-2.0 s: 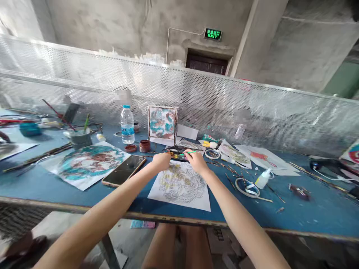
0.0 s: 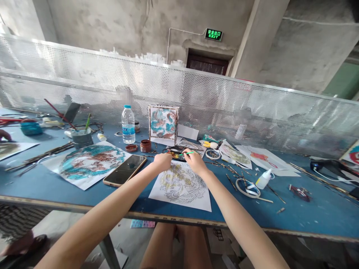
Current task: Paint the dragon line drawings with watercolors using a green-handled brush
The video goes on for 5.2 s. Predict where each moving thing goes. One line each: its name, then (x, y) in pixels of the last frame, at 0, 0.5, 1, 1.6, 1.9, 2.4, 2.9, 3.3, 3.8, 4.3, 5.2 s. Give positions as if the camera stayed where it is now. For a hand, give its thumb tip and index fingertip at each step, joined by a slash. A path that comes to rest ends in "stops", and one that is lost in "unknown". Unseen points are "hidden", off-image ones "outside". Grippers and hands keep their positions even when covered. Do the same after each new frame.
left hand: (167, 165)/(170, 164) (167, 165)/(170, 164) (167, 165)/(170, 164) (167, 164)/(170, 164) (167, 164)/(170, 164) (167, 165)/(170, 163) (166, 159)/(168, 151) stops

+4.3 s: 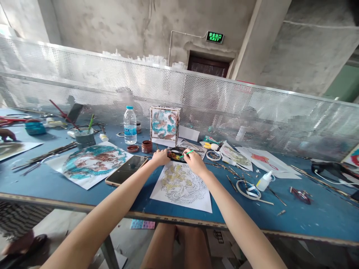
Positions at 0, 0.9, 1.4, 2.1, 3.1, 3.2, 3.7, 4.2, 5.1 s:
green-handled paintbrush: (188, 153) (189, 153) (191, 150) (209, 164) (206, 165) (205, 166) (211, 165) (206, 170) (206, 168)
left hand: (169, 158)/(167, 152) (169, 159)/(168, 151) (168, 159)/(167, 152) (169, 167)/(167, 151) stops
right hand: (185, 154)/(182, 156) (185, 153)/(183, 155) (189, 149)/(188, 152) (208, 158)/(208, 163) (206, 158)/(206, 164) (204, 160)/(204, 166) (209, 159)/(208, 167) (203, 168)/(204, 175) (203, 164)/(203, 171)

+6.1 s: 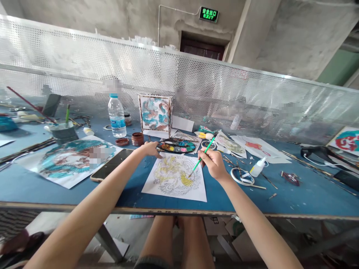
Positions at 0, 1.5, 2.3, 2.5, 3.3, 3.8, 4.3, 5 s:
right hand: (199, 153)/(199, 162) (199, 149)/(200, 158) (200, 149)/(202, 158) (200, 150)/(199, 159) (203, 147)/(204, 156) stops

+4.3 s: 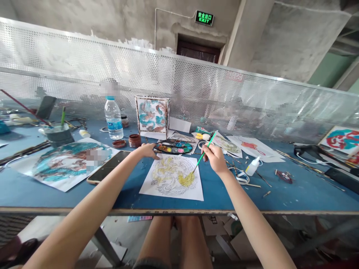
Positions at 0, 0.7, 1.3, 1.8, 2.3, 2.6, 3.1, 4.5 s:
green-handled paintbrush: (204, 152) (201, 155) (195, 156) (190, 164) (184, 168) (183, 168) (192, 161) (195, 162)
right hand: (201, 147)/(201, 156) (200, 146)/(200, 154) (193, 150)/(193, 158) (188, 157)/(189, 162) (186, 160)/(187, 164) (185, 160)/(186, 165) (188, 157)/(190, 162) (193, 151)/(195, 159)

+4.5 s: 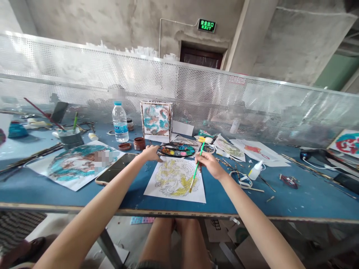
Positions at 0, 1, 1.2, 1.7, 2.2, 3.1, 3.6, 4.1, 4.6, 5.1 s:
green-handled paintbrush: (197, 165) (200, 155) (199, 155) (203, 154) (201, 157) (199, 158) (198, 160) (197, 163) (197, 162) (203, 157)
right hand: (196, 154)/(198, 161) (198, 153)/(197, 159) (199, 152)/(197, 158) (201, 150)/(201, 157) (199, 152)/(199, 159) (196, 153)/(196, 161) (196, 154)/(195, 161) (197, 154)/(196, 162) (200, 152)/(197, 160) (203, 150)/(200, 159)

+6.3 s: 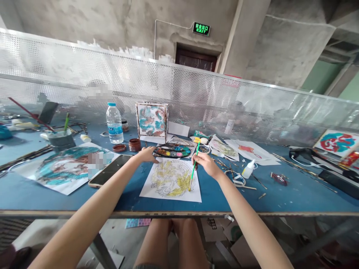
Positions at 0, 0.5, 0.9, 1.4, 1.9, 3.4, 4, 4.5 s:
green-handled paintbrush: (195, 164) (202, 157) (199, 161) (199, 160) (204, 150) (197, 152) (189, 152) (195, 154)
right hand: (193, 155)/(194, 164) (198, 152)/(198, 161) (198, 153)/(198, 161) (197, 153)/(199, 162) (202, 148)/(200, 154) (197, 151)/(195, 152) (193, 154)/(187, 153) (196, 154)/(192, 153)

